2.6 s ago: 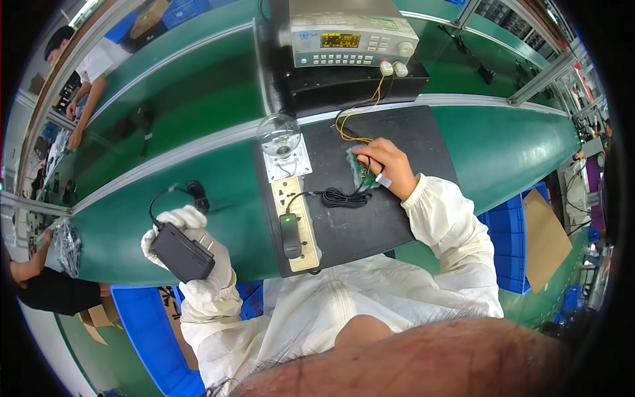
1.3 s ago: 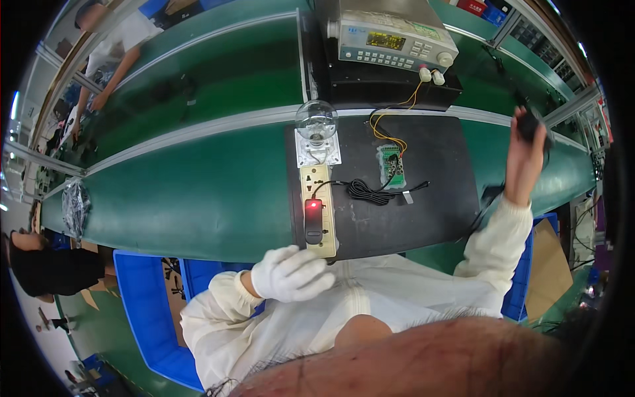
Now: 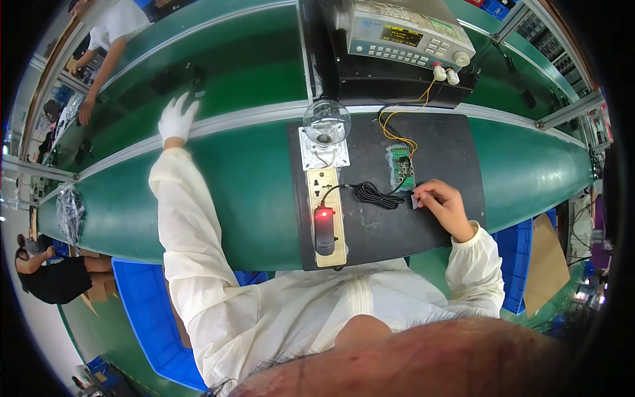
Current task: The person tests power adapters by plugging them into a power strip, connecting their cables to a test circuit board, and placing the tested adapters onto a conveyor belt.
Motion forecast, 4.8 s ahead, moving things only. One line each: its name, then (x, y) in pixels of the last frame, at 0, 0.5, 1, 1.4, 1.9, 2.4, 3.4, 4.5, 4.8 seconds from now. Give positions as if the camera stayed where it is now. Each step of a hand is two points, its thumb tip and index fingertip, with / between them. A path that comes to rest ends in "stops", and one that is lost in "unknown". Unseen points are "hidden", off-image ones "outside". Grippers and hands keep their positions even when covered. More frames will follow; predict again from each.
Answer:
black power adapter with cable: (165, 83) (165, 83) (165, 83) (165, 83) (165, 83) (165, 83) (234, 158) (257, 221) (262, 206)
left hand: (199, 104)/(184, 92) (192, 105)/(188, 100) (195, 103)/(190, 99) (192, 105)/(190, 101) (190, 106)/(187, 102) (189, 106)/(187, 102) (265, 169)/(269, 154) (253, 195)/(266, 160) (278, 201)/(263, 151)
right hand: (426, 194)/(420, 191) (441, 107)/(447, 94) (430, 90)/(438, 72) (430, 125)/(429, 104) (423, 142)/(421, 129) (421, 145)/(418, 135) (313, 111)/(277, 148) (393, 171)/(377, 171) (403, 188)/(403, 204)

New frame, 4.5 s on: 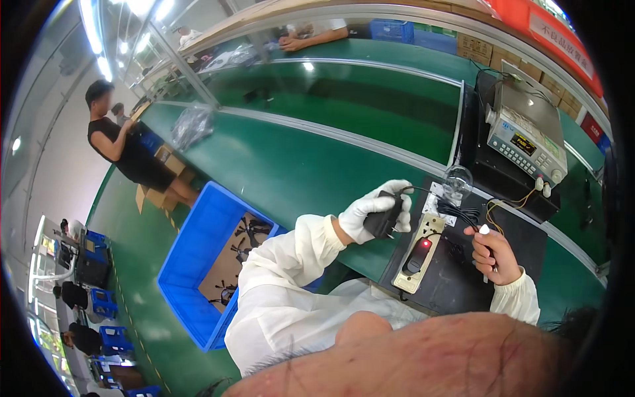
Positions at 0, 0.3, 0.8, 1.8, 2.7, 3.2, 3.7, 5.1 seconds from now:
black power adapter with cable: (419, 255) (419, 255) (419, 255) (415, 257) (379, 225) (374, 232) (512, 305) (575, 219)
black power adapter with cable: (383, 213) (392, 206) (427, 209) (425, 211) (422, 213) (432, 211) (432, 211) (423, 214)
left hand: (391, 195)/(408, 181) (397, 214)/(404, 177) (429, 217)/(430, 173) (410, 276)/(427, 239) (351, 233)/(379, 203) (368, 263)/(384, 210) (426, 304)/(437, 271) (424, 245)/(428, 192)
right hand: (481, 234)/(470, 232) (482, 251)/(477, 264) (494, 250)/(496, 250) (493, 237)/(496, 229) (484, 240)/(489, 233) (483, 254)/(498, 231) (537, 298)/(531, 265) (495, 240)/(494, 233)

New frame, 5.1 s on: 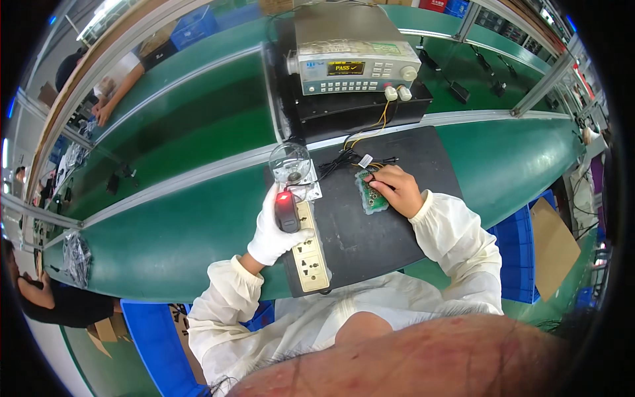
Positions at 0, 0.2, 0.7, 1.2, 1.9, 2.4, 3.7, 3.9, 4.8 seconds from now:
black power adapter with cable: (287, 211) (286, 216) (364, 251) (441, 76) hidden hidden hidden hidden hidden
left hand: (312, 234)/(280, 184) (304, 230)/(286, 198) (345, 297)/(335, 233) (288, 273)/(283, 254) (267, 214)/(245, 188) (258, 183)/(242, 163) stops
right hand: (381, 178)/(376, 172) (382, 171)/(377, 158) (372, 262)/(350, 218) (442, 80)/(451, 67) (417, 196)/(411, 193) (350, 253)/(341, 232) (355, 231)/(347, 219) (353, 229)/(344, 217) (354, 242)/(345, 230)

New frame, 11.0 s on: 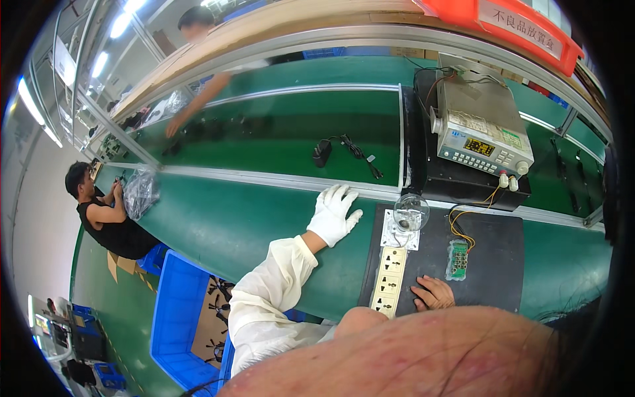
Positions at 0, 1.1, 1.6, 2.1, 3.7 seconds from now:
black power adapter with cable: (321, 153) (326, 149) (305, 145) (314, 148) (323, 151)

